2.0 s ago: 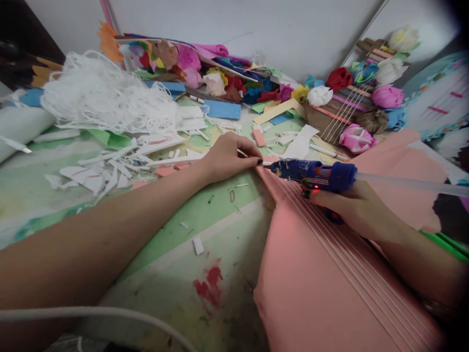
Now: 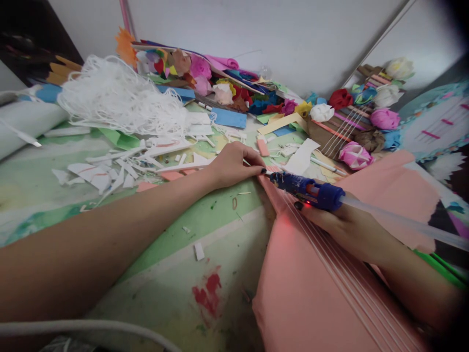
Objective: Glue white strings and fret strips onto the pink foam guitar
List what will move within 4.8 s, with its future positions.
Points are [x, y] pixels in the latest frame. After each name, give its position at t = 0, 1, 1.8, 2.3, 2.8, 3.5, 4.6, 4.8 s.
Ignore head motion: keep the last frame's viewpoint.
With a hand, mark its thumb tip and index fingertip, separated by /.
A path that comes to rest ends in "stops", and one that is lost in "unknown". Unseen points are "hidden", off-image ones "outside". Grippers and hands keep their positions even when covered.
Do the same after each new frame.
blue hot glue gun: [308, 191] [308, 191] [320, 189] [337, 185] [346, 183] [396, 181] outside outside
left hand: [264, 171]/[266, 172] [262, 171]/[266, 172] [262, 170]/[264, 172] [265, 170]/[263, 170] [265, 174]/[263, 172] [259, 166]/[270, 175] [263, 179]/[277, 185] [256, 148]/[264, 151]
right hand: [303, 206]/[297, 201] [302, 205]/[304, 208] [308, 207]/[306, 203] [317, 200]/[322, 210] [323, 200]/[329, 213] [362, 191]/[357, 185] outside outside

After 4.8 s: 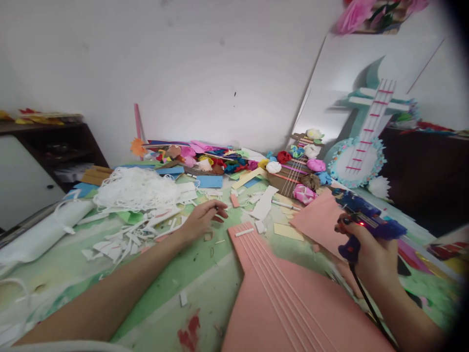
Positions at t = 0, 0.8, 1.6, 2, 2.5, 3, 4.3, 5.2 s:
blue hot glue gun: [369, 218] [350, 225] [346, 224] [348, 225] [342, 224] [329, 241] [346, 232] [356, 235]
pink foam guitar: [287, 318] [287, 318] [287, 318] [287, 318] [287, 318] [287, 318] [289, 323] [300, 323]
small white fret strip: hidden hidden [201, 196] [204, 204] [223, 219] [290, 249] [316, 232] [319, 231]
left hand: [220, 209]/[227, 209] [186, 205]/[199, 202] [205, 193]/[201, 191] [211, 209]/[213, 199] [232, 212]/[229, 220] [297, 240]/[291, 245] [254, 227]/[235, 250] [263, 221]/[261, 226]
right hand: [341, 222]/[348, 219] [327, 229]/[333, 225] [324, 229]/[330, 225] [325, 229]/[332, 226] [316, 230]/[323, 228] [300, 256]/[307, 235] [314, 236]/[318, 236] [320, 237]/[325, 238]

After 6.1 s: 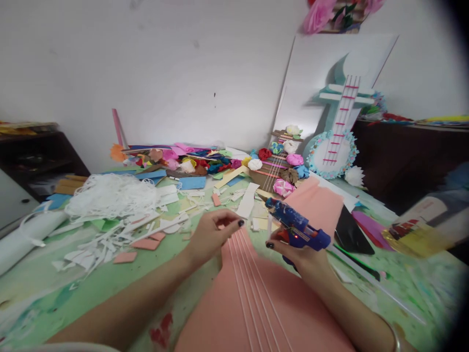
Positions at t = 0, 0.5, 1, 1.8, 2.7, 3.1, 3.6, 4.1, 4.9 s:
blue hot glue gun: [297, 226] [283, 236] [296, 226] [290, 234] [332, 211] [326, 214] [324, 215] [322, 213] [313, 217]
small white fret strip: [269, 230] [251, 243] [248, 241] [258, 250] [233, 218] [235, 223] [235, 224] [235, 224] [233, 220]
left hand: [243, 221]/[241, 226] [253, 224]/[248, 230] [256, 235]/[254, 239] [267, 242]/[256, 245] [226, 217]/[232, 215] [227, 224]/[235, 225] [223, 225]/[235, 227] [223, 225]/[235, 227] [228, 221]/[233, 219]
right hand: [269, 238]/[274, 239] [260, 252]/[266, 236] [270, 236]/[270, 231] [269, 243]/[277, 243] [299, 211]/[305, 213] [290, 216]/[298, 217] [290, 217]/[296, 217] [289, 217]/[295, 218] [288, 221]/[291, 221]

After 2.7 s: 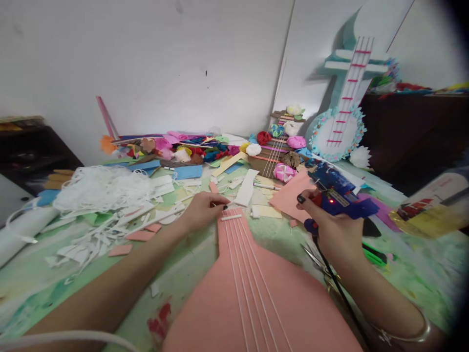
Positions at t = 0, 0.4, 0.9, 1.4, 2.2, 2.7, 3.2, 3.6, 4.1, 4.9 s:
blue hot glue gun: [339, 193] [331, 196] [329, 198] [326, 196] [316, 200] [295, 220] [299, 215] [293, 217] [294, 220] [297, 226]
small white fret strip: [231, 206] [233, 211] [233, 212] [233, 212] [230, 208] [236, 212] [260, 242] [256, 247] [252, 249] [239, 218]
left hand: [222, 205]/[229, 203] [224, 212]/[233, 213] [220, 213]/[234, 215] [220, 214]/[233, 216] [226, 209]/[230, 207] [238, 212]/[240, 207] [263, 244]/[262, 240] [261, 248]/[261, 247] [253, 244]/[257, 246] [241, 218]/[240, 218]
right hand: [300, 195]/[308, 196] [291, 201]/[300, 202] [291, 201]/[298, 201] [289, 201]/[297, 202] [288, 206]/[291, 206] [270, 227]/[275, 226] [269, 228]/[271, 222] [266, 231]/[267, 228] [266, 235]/[266, 226] [270, 238]/[284, 241]

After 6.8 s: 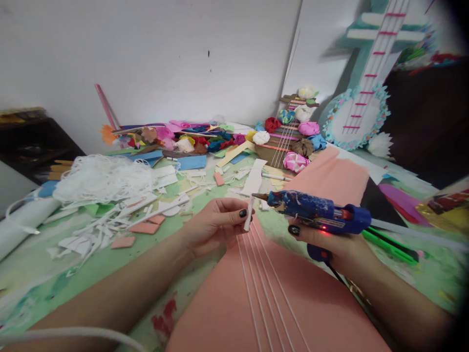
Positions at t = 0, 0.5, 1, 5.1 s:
blue hot glue gun: [320, 214] [317, 216] [313, 218] [308, 216]
left hand: [252, 214]/[250, 216] [249, 214]/[247, 209] [248, 215]/[246, 208] [244, 215]/[242, 207]

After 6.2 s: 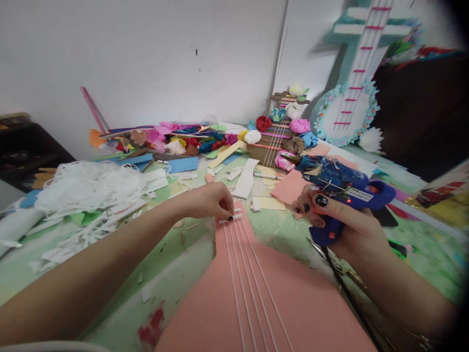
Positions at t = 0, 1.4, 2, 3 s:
blue hot glue gun: [344, 190] [335, 192] stops
left hand: [229, 217]/[228, 221] [228, 217]/[232, 219] [230, 217]/[238, 218] [222, 214]/[239, 222]
right hand: [315, 199]/[311, 196] [307, 202]/[305, 197] [306, 203]/[303, 198] [306, 204]/[301, 200]

